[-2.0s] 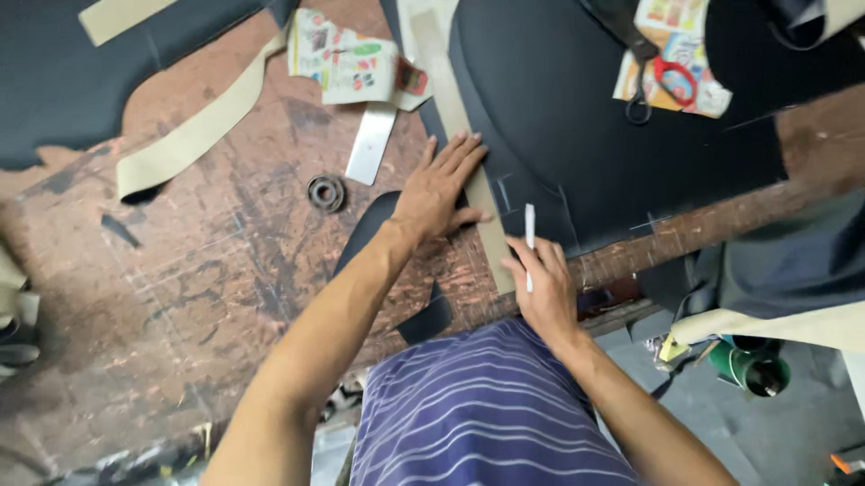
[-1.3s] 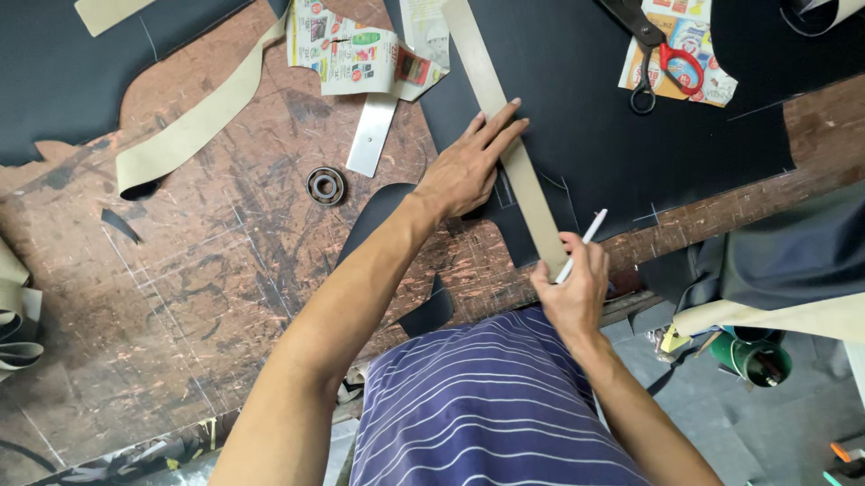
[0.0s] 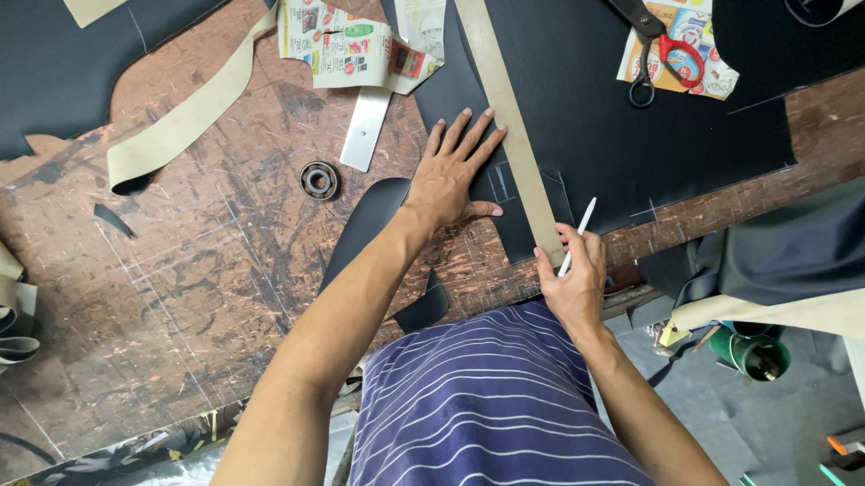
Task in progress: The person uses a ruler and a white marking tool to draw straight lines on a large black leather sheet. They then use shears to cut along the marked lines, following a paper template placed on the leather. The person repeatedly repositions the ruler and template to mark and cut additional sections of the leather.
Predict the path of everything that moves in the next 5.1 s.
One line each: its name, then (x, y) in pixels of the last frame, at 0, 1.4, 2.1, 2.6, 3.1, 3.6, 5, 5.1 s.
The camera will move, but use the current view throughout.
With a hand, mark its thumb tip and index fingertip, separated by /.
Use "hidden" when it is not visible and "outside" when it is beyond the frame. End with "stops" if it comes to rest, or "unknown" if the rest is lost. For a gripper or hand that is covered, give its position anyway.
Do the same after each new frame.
short beige ruler strip: (511, 124) (510, 122) (515, 122) (513, 110) (517, 95) (506, 118) (595, 87) (595, 87)
white marking pen: (577, 236) (575, 235) (582, 231) (535, 225) (530, 204) (586, 240) (574, 275) (589, 254)
left hand: (497, 224)/(502, 126) (498, 223)/(502, 124) (513, 186)/(506, 124) (518, 144)/(525, 98) (519, 136)/(528, 86) (507, 210)/(492, 169) (530, 253)/(533, 186) (528, 256)/(528, 187)
right hand: (537, 253)/(558, 226) (536, 253)/(555, 224) (543, 246)/(566, 217) (530, 235)/(530, 203) (526, 219)/(528, 190) (537, 267)/(564, 242) (561, 264)/(552, 254) (573, 259)/(563, 251)

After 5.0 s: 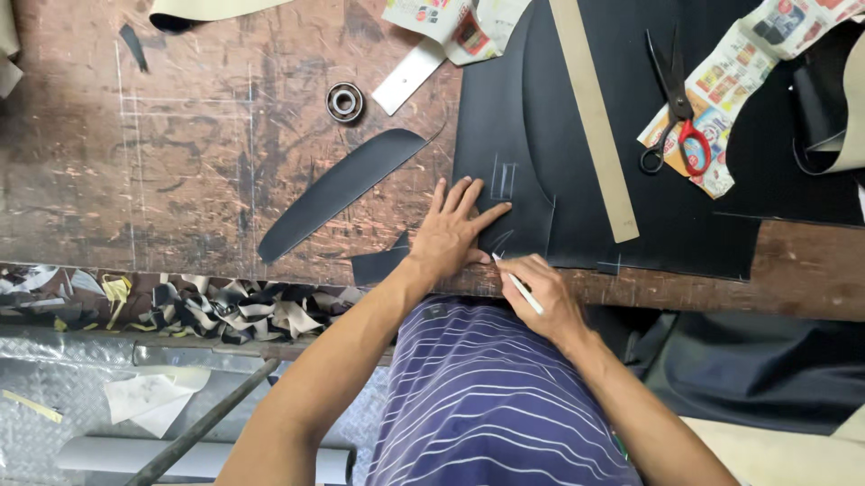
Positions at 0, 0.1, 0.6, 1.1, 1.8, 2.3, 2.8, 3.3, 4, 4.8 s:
short beige ruler strip: (592, 115) (592, 115) (592, 115) (592, 115) (592, 115) (592, 115) (581, 115) (639, 121) (646, 129) (646, 129)
white marking pen: (519, 285) (538, 271) (539, 261) (524, 252) (549, 243) (574, 235) (630, 216) (634, 234) (655, 214) hidden
folded newspaper template: (466, 27) (466, 27) (466, 27) (466, 27) (466, 27) (466, 27) (466, 27) outside outside outside
left hand: (486, 263)/(510, 202) (483, 265)/(506, 201) (490, 267)/(493, 186) (492, 269)/(497, 188) (492, 267)/(494, 185) (495, 267)/(494, 185) (475, 158)/(461, 136) (472, 82)/(471, 49) (557, 129)/(567, 112) (772, 191)/(794, 163)
right hand: (512, 272)/(508, 259) (522, 272)/(517, 262) (524, 257)/(517, 235) (511, 242)/(504, 226) (532, 236)/(528, 225) (557, 227)/(556, 219) (596, 208)/(625, 194) (599, 219)/(630, 218) (630, 202)/(639, 191) outside

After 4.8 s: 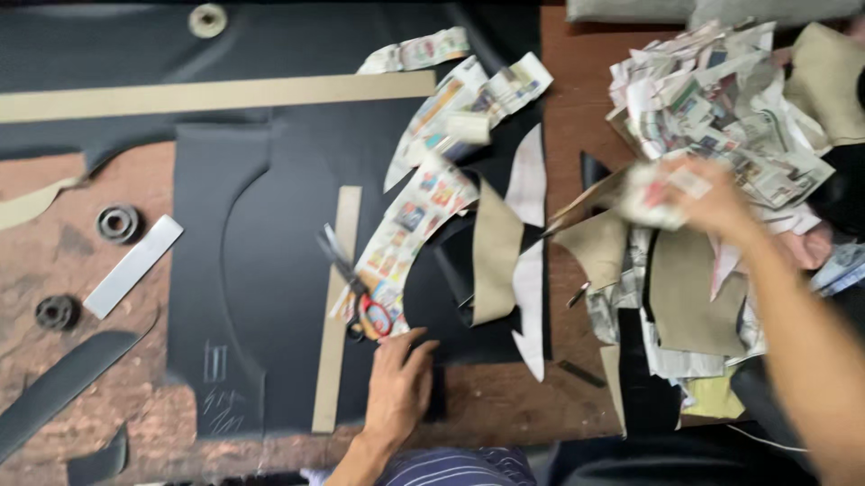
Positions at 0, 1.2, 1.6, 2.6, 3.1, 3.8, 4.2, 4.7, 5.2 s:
short beige ruler strip: (337, 308) (337, 308) (337, 308) (337, 308) (337, 308) (337, 308) (336, 304) (375, 316) (415, 250)
white marking pen: hidden hidden (509, 292) hidden hidden (318, 408) (356, 367) (395, 370) (474, 353)
curved black leather cutout with white marks: (197, 277) (226, 282) (202, 376) (161, 328) outside hidden hidden hidden hidden
left hand: (425, 367)/(431, 344) (247, 411)/(227, 424) outside (151, 399)/(164, 373) outside (114, 332)/(107, 290) (178, 372)/(172, 330) (244, 376)/(230, 337) (367, 312)/(354, 291)

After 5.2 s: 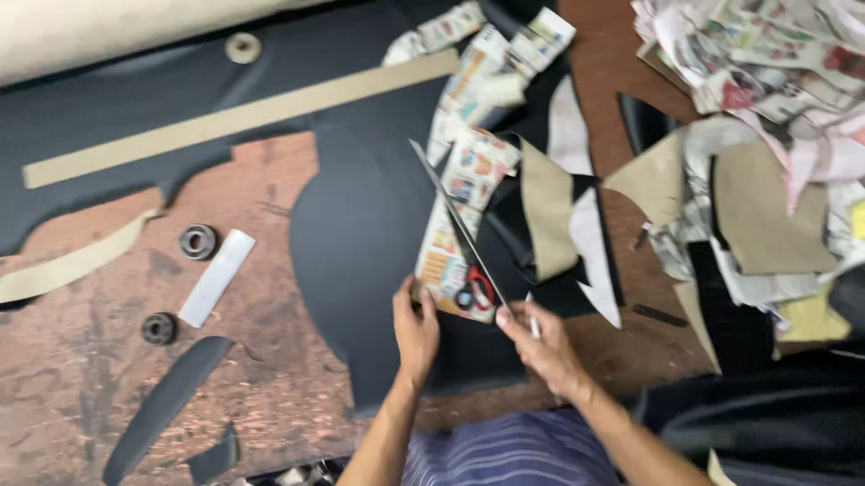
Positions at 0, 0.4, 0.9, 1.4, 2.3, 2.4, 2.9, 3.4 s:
short beige ruler strip: (462, 229) (675, 198) (682, 208) stops
white marking pen: (532, 319) (736, 277) (511, 233) (627, 244) (599, 287) (580, 294) (535, 282) (529, 296)
shears with red and black handles: (468, 261) (468, 261) (482, 255) (604, 282) (670, 273) stops
long curved colorful newspaper template: (457, 216) (467, 223) (474, 219) (478, 230) (418, 269) (417, 267) (436, 299) (403, 244)
left hand: (426, 293)/(412, 276) (443, 281)/(427, 264) (456, 286)/(441, 266) (449, 298)/(437, 277) (413, 364)/(398, 350) (410, 364)/(398, 351) (461, 383)/(471, 355) (349, 164)/(358, 150)
right hand: (505, 318)/(505, 316) (667, 278)/(698, 257) (478, 256)/(489, 226) (586, 263)/(596, 245) (555, 322)/(572, 260) (545, 329)/(554, 276) (510, 328)/(508, 268) (418, 339)/(418, 322)

